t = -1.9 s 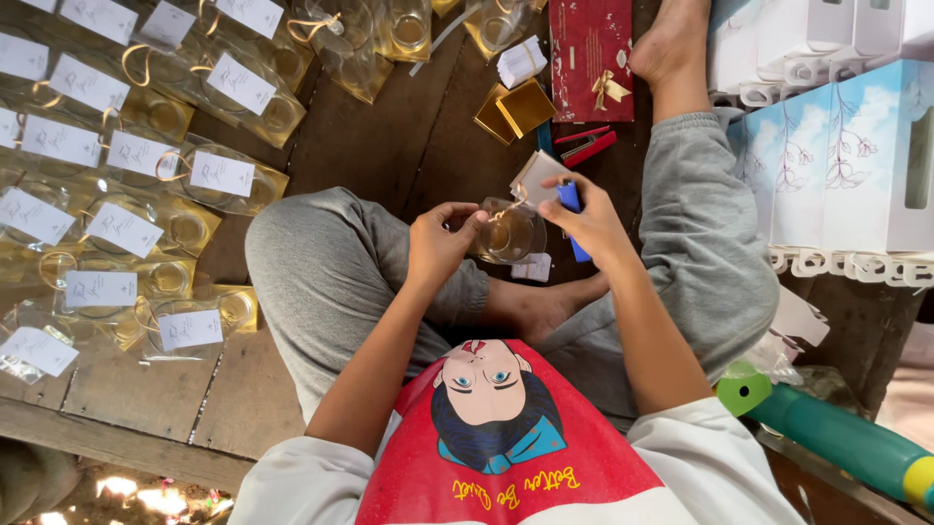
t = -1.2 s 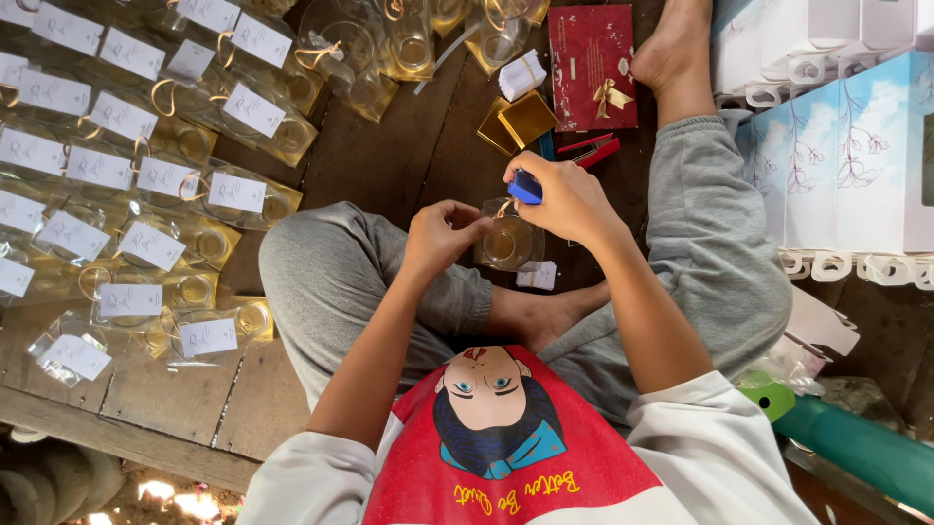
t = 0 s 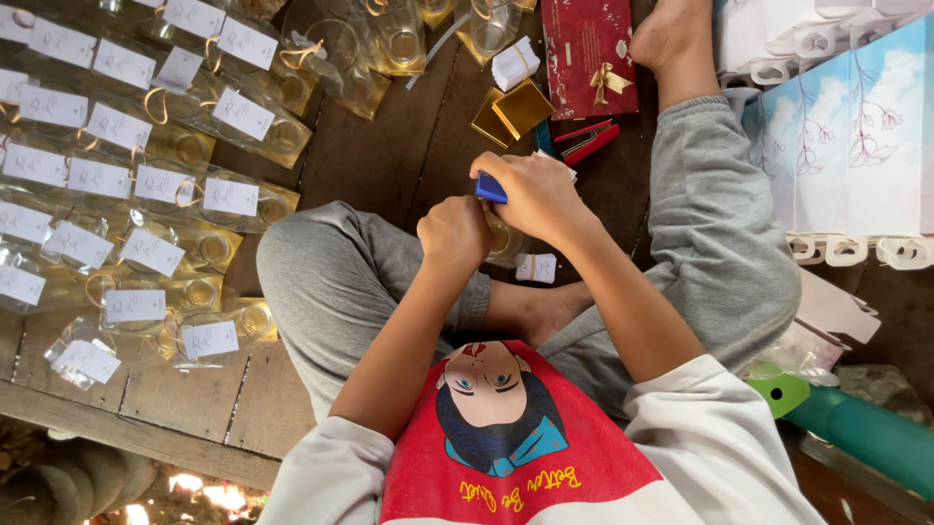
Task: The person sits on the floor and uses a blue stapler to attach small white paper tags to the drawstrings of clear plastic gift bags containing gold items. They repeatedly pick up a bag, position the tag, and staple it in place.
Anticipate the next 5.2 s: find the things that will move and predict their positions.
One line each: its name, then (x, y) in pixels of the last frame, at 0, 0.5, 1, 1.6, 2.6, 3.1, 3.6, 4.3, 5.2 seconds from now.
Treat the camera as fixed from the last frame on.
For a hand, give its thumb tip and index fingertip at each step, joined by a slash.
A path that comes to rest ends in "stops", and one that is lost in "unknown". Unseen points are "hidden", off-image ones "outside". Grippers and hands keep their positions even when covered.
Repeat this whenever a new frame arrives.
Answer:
blue stapler: (492, 188) (499, 182) (500, 185) (590, 237) (559, 254) (538, 244) (556, 266) (550, 270) (545, 275)
left hand: (487, 221)/(472, 227) (483, 213)/(472, 208) (480, 201)/(474, 203) (470, 226)/(464, 232) (508, 160)/(499, 170) (486, 212)/(470, 217) (478, 241)/(463, 252) (473, 247)/(464, 251) (469, 254)/(472, 263)
right hand: (494, 201)/(479, 174) (498, 200)/(489, 170) (490, 209)/(487, 174) (560, 208)/(565, 209) (537, 217)/(540, 225) (507, 213)/(529, 215) (519, 238)/(539, 238) (510, 256)/(530, 249) (510, 267)/(505, 256)

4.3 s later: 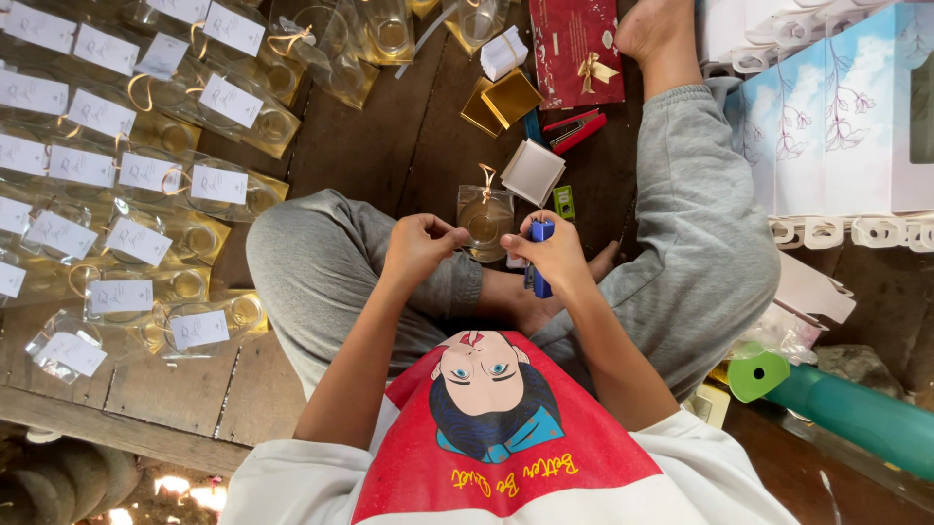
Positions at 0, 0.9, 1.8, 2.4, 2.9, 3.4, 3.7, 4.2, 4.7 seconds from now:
blue stapler: (541, 255) (537, 258) (538, 257) (568, 205) (524, 186) (516, 191) (531, 191) (556, 238) (530, 247)
left hand: (465, 233)/(456, 238) (462, 237)/(465, 247) (476, 252)/(472, 262) (456, 190)/(452, 190) (475, 201)/(476, 196) (472, 202)/(474, 202) (475, 192)/(477, 196) (496, 216)/(489, 178) (492, 200)/(496, 191)
right hand: (502, 242)/(521, 235) (503, 250)/(497, 240) (514, 253)/(503, 253) (532, 186)/(537, 184) (495, 204)/(499, 190) (489, 204)/(496, 191) (495, 192)/(494, 184) (522, 257)/(515, 242) (505, 252)/(502, 219)

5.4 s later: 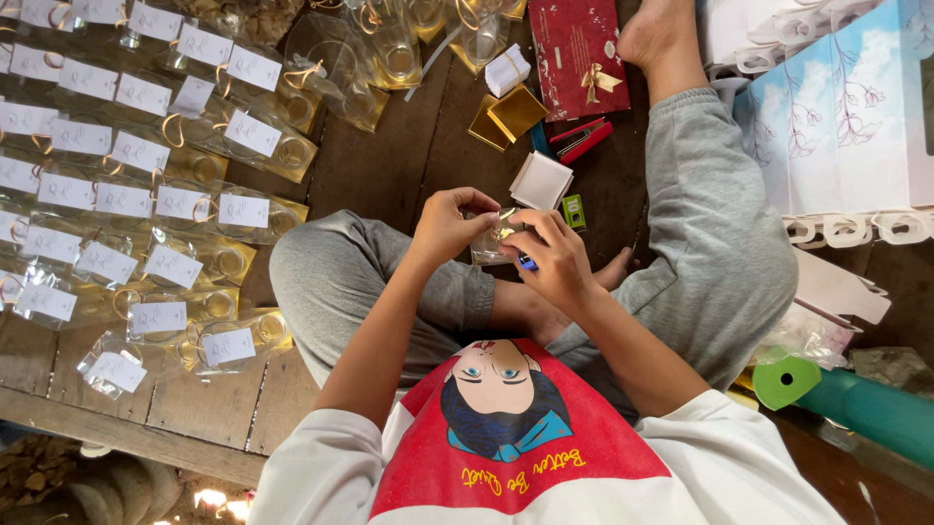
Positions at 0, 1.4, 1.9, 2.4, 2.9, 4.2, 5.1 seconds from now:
blue stapler: (528, 262) (539, 248) (540, 246) (542, 249) (540, 257) (528, 251) (534, 233)
left hand: (496, 221)/(498, 210) (487, 215)/(491, 202) (464, 224)/(485, 197) (486, 217)/(486, 216) (470, 214)/(474, 208) (484, 234)/(488, 229) (486, 233)/(485, 231)
right hand: (504, 241)/(509, 243) (504, 239)/(506, 240) (505, 239)/(507, 239) (507, 241)/(506, 244) (510, 241)/(510, 242) (510, 226)/(509, 233) (503, 229)/(507, 221)

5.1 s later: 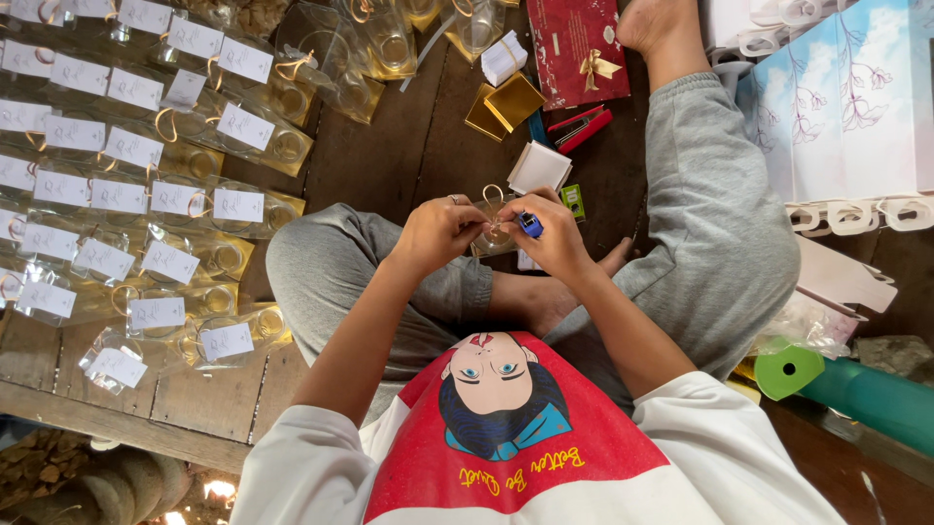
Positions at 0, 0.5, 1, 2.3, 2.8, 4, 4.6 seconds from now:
blue stapler: (531, 226) (532, 220) (533, 220) (537, 209) (501, 212) (502, 201) (503, 202)
clear gift bag with gold drawstring: (493, 229) (493, 230) (494, 229) (496, 227) (481, 227) (470, 228) (472, 222)
right hand: (500, 222)/(503, 215) (505, 226)/(506, 217) (512, 225)/(510, 218) (549, 175)/(529, 184) (542, 199)/(497, 204) (542, 180)/(496, 201) (538, 183)/(490, 207)

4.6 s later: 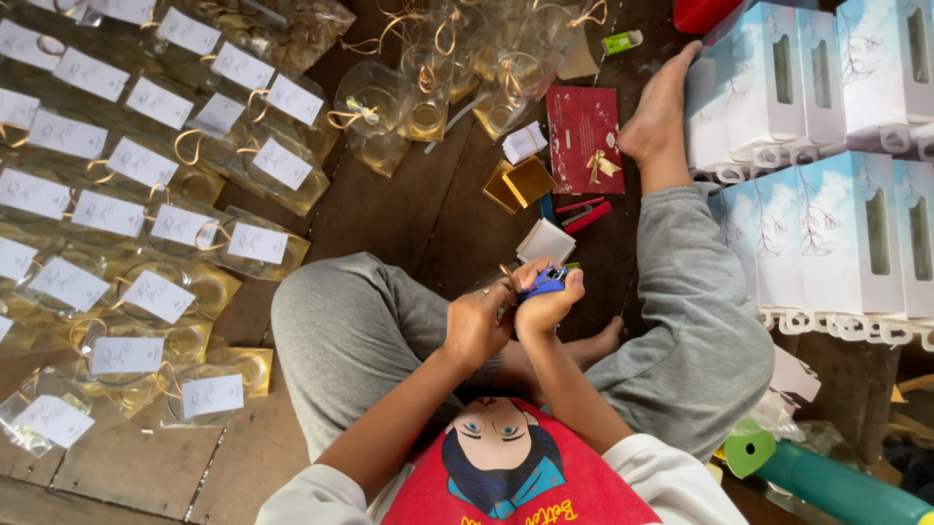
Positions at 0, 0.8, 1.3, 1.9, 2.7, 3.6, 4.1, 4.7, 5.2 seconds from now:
blue stapler: (544, 283) (555, 277) (595, 267) (603, 303) (548, 297) (588, 288) (542, 306) (531, 300) (533, 300)
left hand: (512, 310)/(509, 307) (515, 306)/(507, 283) (520, 302)/(510, 286) (525, 297)/(520, 294) (521, 300)/(515, 300) (508, 306)/(505, 302) (502, 313)/(500, 304) (524, 318)/(497, 261) (530, 319)/(516, 273)
right hand: (583, 272)/(529, 285) (605, 259)/(548, 261) (641, 260)/(602, 252) (576, 316)/(588, 291) (534, 298)/(541, 287) (562, 306)/(580, 285) (527, 328)/(528, 292) (518, 323)/(517, 289) (522, 324)/(522, 285)

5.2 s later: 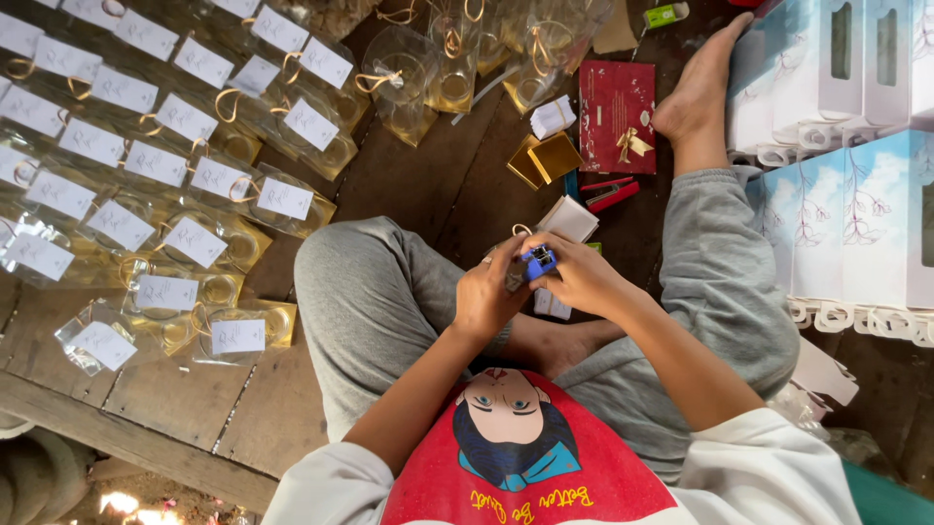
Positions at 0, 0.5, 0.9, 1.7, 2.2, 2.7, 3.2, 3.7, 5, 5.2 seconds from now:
blue stapler: (539, 262) (533, 313) (579, 281) (592, 294) (572, 260) (578, 260) (568, 254) (545, 252) (665, 234) (677, 254)
clear gift bag with gold drawstring: (518, 265) (522, 252) (522, 252) (522, 252) (522, 252) (525, 253) (522, 255) (523, 260) (527, 257) (496, 232)
small white paper tag: hidden (506, 342) (530, 309) (560, 301) (537, 270) (536, 269) (533, 271) (530, 276) (532, 266) (502, 241)
left hand: (536, 284)/(523, 234) (495, 277)/(532, 272) (523, 259)/(567, 265) (544, 309)/(542, 275) (529, 267)/(526, 254) (524, 265)/(526, 256) (522, 266)/(518, 238) (519, 264)/(509, 251) (532, 300)/(513, 222) (487, 266)/(476, 207)
right hand: (526, 286)/(528, 247) (522, 324)/(521, 294) (549, 300)/(552, 276) (571, 299)/(586, 286) (543, 261)/(558, 259) (548, 258)/(571, 252) (544, 278)/(556, 240) (529, 278)/(534, 237) (654, 233)/(662, 215) (668, 235)/(676, 234)

